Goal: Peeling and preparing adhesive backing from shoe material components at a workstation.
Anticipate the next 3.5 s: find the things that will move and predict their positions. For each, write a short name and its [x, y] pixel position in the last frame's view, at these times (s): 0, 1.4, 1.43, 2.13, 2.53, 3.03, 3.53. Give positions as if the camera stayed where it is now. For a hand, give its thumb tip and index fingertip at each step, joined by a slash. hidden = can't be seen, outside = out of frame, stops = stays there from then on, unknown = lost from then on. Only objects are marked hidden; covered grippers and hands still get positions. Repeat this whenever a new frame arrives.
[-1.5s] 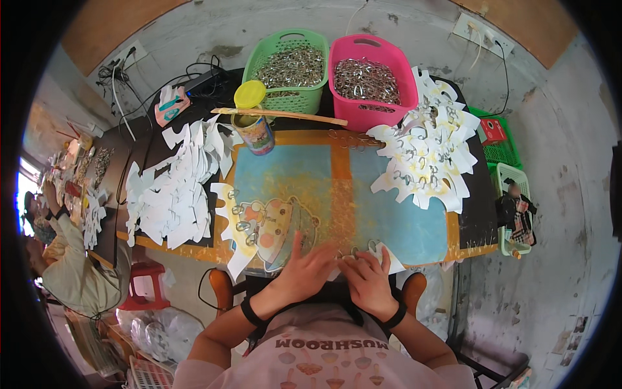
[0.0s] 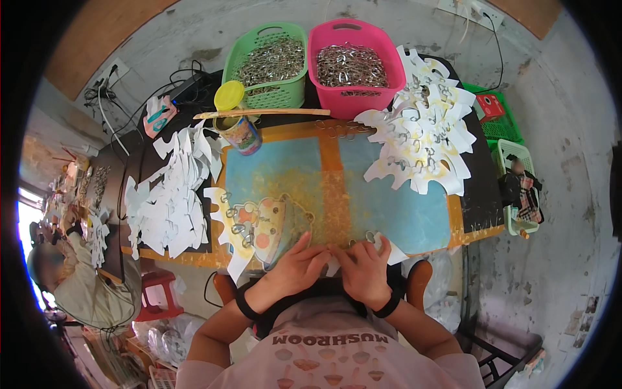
white notched shoe piece with metal rings: [358, 249] [351, 251] [351, 250] [330, 254] [322, 273] [318, 273] [321, 268]
left hand: [322, 262]/[325, 258] [328, 269]/[330, 263] [329, 271]/[330, 264] [321, 291]/[314, 276] [329, 277]/[331, 270] [323, 284]/[333, 268] [336, 286]/[338, 273]
right hand: [344, 265]/[333, 247] [356, 270]/[350, 260] [357, 270]/[350, 260] [346, 255]/[353, 247] [335, 273]/[340, 264] [334, 290]/[341, 294] [330, 277]/[337, 274]

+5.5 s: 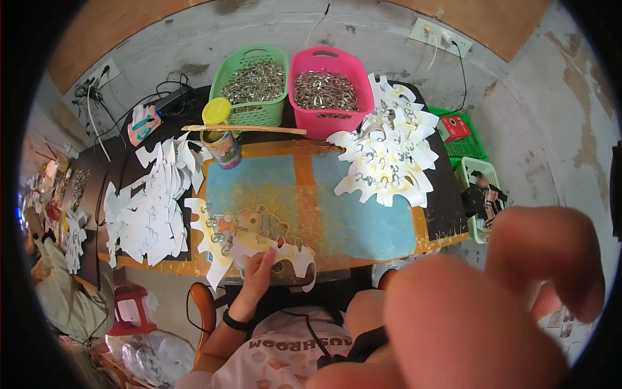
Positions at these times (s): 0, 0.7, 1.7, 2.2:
white notched shoe piece with metal rings: [276, 252] [263, 254] [283, 255] [287, 259]
left hand: [268, 245]/[280, 247] [246, 246]/[269, 240] [264, 254]/[263, 238] [274, 257]/[274, 247]
right hand: [521, 258]/[514, 224] [439, 230]/[385, 183] [310, 264]/[311, 258] [300, 255]/[301, 249]

